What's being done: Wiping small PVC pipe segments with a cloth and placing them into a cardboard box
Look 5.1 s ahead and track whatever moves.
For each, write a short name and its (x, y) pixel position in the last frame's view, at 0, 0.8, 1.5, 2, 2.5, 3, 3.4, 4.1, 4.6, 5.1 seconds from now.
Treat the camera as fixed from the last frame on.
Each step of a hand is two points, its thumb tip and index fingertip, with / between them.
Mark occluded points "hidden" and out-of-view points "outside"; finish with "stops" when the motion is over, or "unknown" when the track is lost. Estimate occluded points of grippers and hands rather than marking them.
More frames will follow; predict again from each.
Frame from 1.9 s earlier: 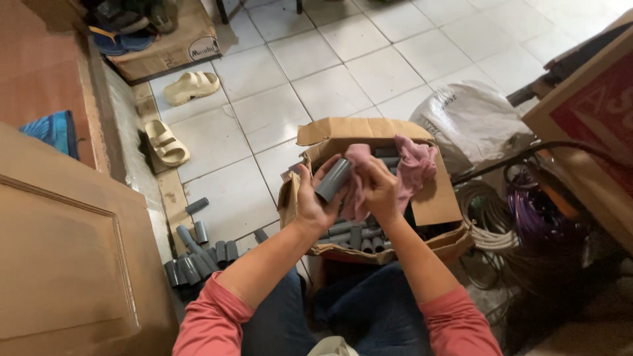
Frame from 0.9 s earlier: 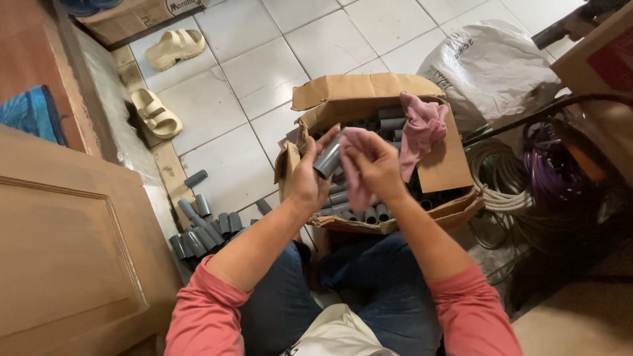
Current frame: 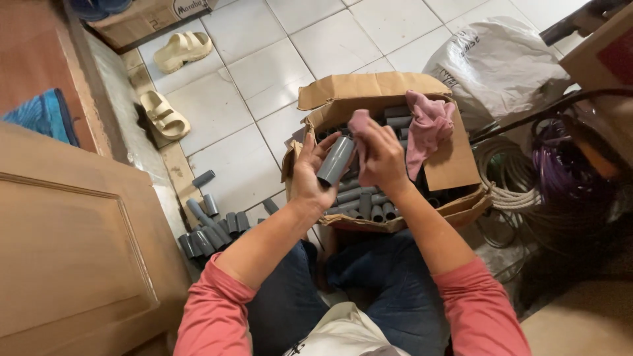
short gray PVC pipe segment: (335, 161) (334, 149) (329, 154) (318, 159) (333, 162) (327, 164) (324, 161) (322, 160) (324, 149) (327, 153)
pink cloth: (363, 138) (322, 169) (323, 166) (336, 150) (360, 162) (339, 145) (340, 141) (326, 155) (386, 146) (350, 134)
left hand: (308, 136)/(338, 135) (286, 142)/(337, 134) (286, 148)/(340, 142) (289, 148)/(324, 150) (294, 132)/(345, 132) (296, 135)/(337, 130) (290, 133)/(333, 128) (288, 138)/(334, 129) (283, 130)/(328, 123) (285, 133)/(328, 123)
right hand: (357, 136)/(352, 130) (319, 180)/(309, 177) (330, 182)/(326, 177) (337, 166)/(330, 156) (357, 149)/(351, 147) (350, 157)/(329, 150) (347, 155)/(326, 141) (321, 169)/(313, 161) (400, 126)/(399, 109) (365, 142)/(343, 129)

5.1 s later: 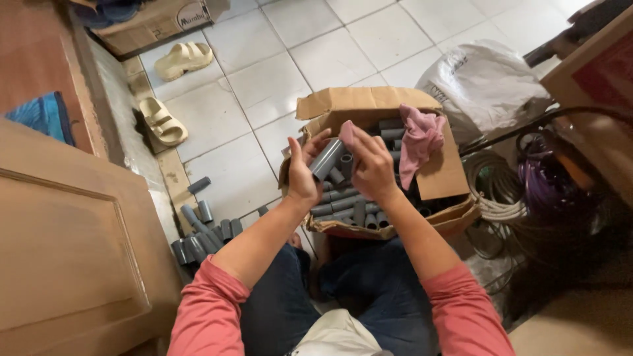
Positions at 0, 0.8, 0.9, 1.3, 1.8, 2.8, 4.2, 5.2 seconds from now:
short gray PVC pipe segment: (326, 159) (318, 158) (321, 153) (305, 154) (309, 147) (326, 164) (304, 164) (303, 163)
pink cloth: (348, 140) (336, 183) (342, 168) (348, 170) (321, 161) (338, 154) (325, 168) (322, 168)
left hand: (286, 139)/(327, 131) (258, 144)/(298, 130) (264, 147)/(303, 136) (285, 132)/(306, 126) (292, 132)/(315, 127) (312, 128)/(333, 129) (295, 138)/(325, 118) (294, 136)/(311, 119)
right hand: (363, 148)/(342, 135) (340, 164)/(354, 154) (342, 161)/(355, 156) (351, 157)/(350, 147) (325, 182)/(305, 177) (345, 160)/(332, 153) (314, 194)/(313, 188) (324, 189)/(315, 178)

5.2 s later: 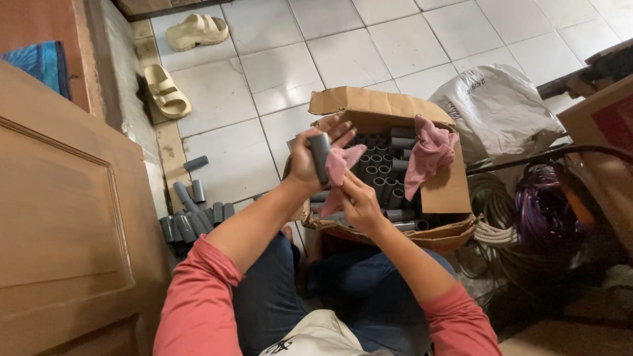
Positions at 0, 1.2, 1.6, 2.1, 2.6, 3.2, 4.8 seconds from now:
short gray PVC pipe segment: (320, 158) (334, 159) (193, 168) (205, 181) (213, 191) hidden (226, 191)
pink cloth: (339, 166) (348, 166) (408, 155) (395, 150) (406, 142) (399, 190) (357, 167)
left hand: (316, 129)/(335, 115) (356, 134)/(353, 137) (200, 162)/(195, 159) (205, 195)/(190, 178) (219, 196)/(215, 186) (218, 168)/(215, 157) (332, 153)/(362, 159)
right hand: (337, 188)/(330, 176) (354, 164)/(350, 169) (430, 133)/(426, 130) (410, 130)/(405, 129) (420, 125)/(420, 117) (363, 167)/(366, 166) (378, 176)/(382, 156)

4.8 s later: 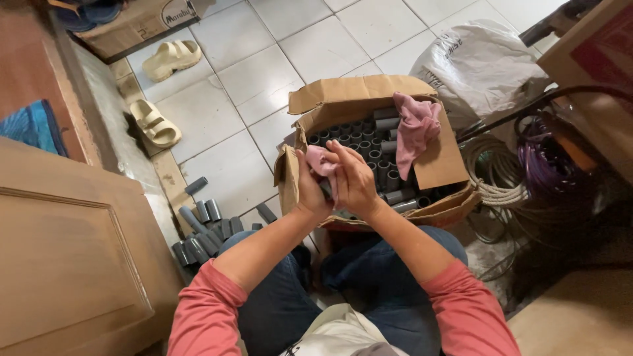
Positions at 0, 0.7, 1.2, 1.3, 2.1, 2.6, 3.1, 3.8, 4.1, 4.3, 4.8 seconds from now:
pink cloth: (322, 162) (316, 169) (330, 163) (327, 169) (335, 154) (319, 169) (315, 174) (350, 162) (345, 168) (356, 163) (385, 148)
short gray PVC pipe segment: (326, 187) (325, 192) (329, 187) (328, 189) (331, 184) (327, 186) (322, 189) (343, 181) (339, 186) (342, 173) (354, 173)
left hand: (300, 154)/(331, 152) (286, 158)/(326, 140) (289, 154)/(323, 142) (291, 154)/(326, 142) (284, 154)/(321, 145) (292, 145)/(333, 142) (297, 155)/(337, 164) (316, 149)/(348, 152) (316, 150)/(351, 148) (319, 150)/(348, 144) (339, 173)/(349, 147)
right hand: (345, 167)/(344, 146) (337, 175)/(338, 152) (336, 170)/(337, 155) (338, 170)/(337, 157) (347, 162)/(347, 150) (368, 150)/(360, 145) (332, 180)/(323, 179) (358, 153)/(355, 165) (353, 158)/(350, 171) (373, 135)/(356, 159) (413, 124)/(402, 129)

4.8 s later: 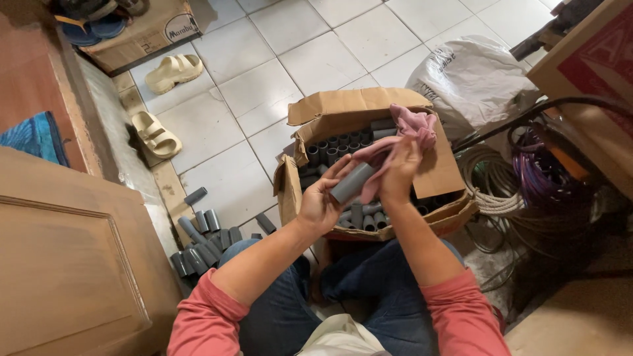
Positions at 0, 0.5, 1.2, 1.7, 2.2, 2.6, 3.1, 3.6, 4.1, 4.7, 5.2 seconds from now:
pink cloth: (382, 158) (345, 179) (313, 185) (331, 169) (344, 183) (333, 171) (323, 188) (327, 185) (330, 183) (332, 164) (330, 175)
short gray PVC pipe segment: (352, 183) (337, 192) (346, 171) (326, 187) (338, 197) (329, 190) (345, 175) (352, 179) (331, 198) (316, 182) (322, 168)
left hand: (338, 182)/(347, 157) (324, 165)/(340, 170) (299, 161)/(342, 159) (301, 169)/(339, 167) (318, 161)/(352, 159) (302, 159)/(341, 156) (302, 173)/(327, 167) (319, 187)/(317, 177) (312, 161)/(335, 180) (295, 158)/(326, 153) (303, 153)/(323, 147)
right hand: (408, 136)/(398, 140) (349, 201)/(361, 173) (321, 197)/(309, 185) (334, 176)/(325, 165) (355, 168)/(351, 183) (343, 169)/(331, 177) (329, 186)/(320, 182) (325, 190)/(318, 182) (333, 183)/(333, 186) (334, 189)/(321, 184) (325, 191)/(319, 184)

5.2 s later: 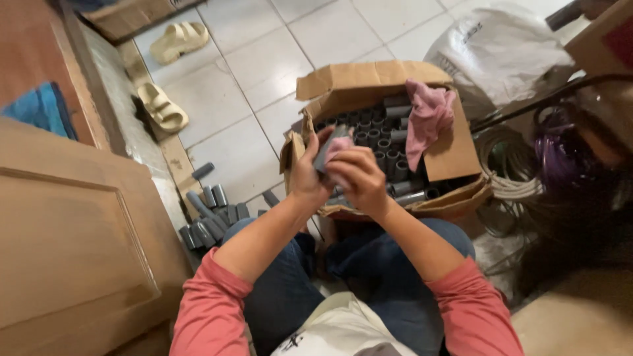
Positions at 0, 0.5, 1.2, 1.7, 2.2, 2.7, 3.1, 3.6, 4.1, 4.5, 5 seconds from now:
pink cloth: (339, 156) (318, 166) (322, 169) (315, 171) (343, 192) (334, 178) (317, 182) (318, 183) (318, 191) (317, 190) (329, 174)
short gray PVC pipe segment: (330, 148) (332, 138) (322, 163) (329, 151) (319, 155) (327, 159) (325, 159) (330, 154) (327, 152) (331, 151) (329, 158)
left hand: (311, 131)/(333, 125) (317, 129)/(332, 116) (284, 133)/(333, 126) (295, 128)/(334, 128) (301, 131)/(327, 121) (306, 136)/(333, 127) (317, 141)/(333, 132) (325, 140)/(329, 128) (323, 137)/(327, 125) (331, 136)/(336, 130) (322, 136)/(337, 130)
right hand: (333, 174)/(327, 166) (320, 180)/(317, 167) (324, 169)/(317, 164) (323, 175)/(314, 165) (357, 180)/(345, 170) (341, 165)/(343, 156) (327, 176)/(315, 174) (318, 176)/(311, 168) (322, 178)/(308, 174) (321, 179)/(310, 172) (336, 158)/(322, 153)

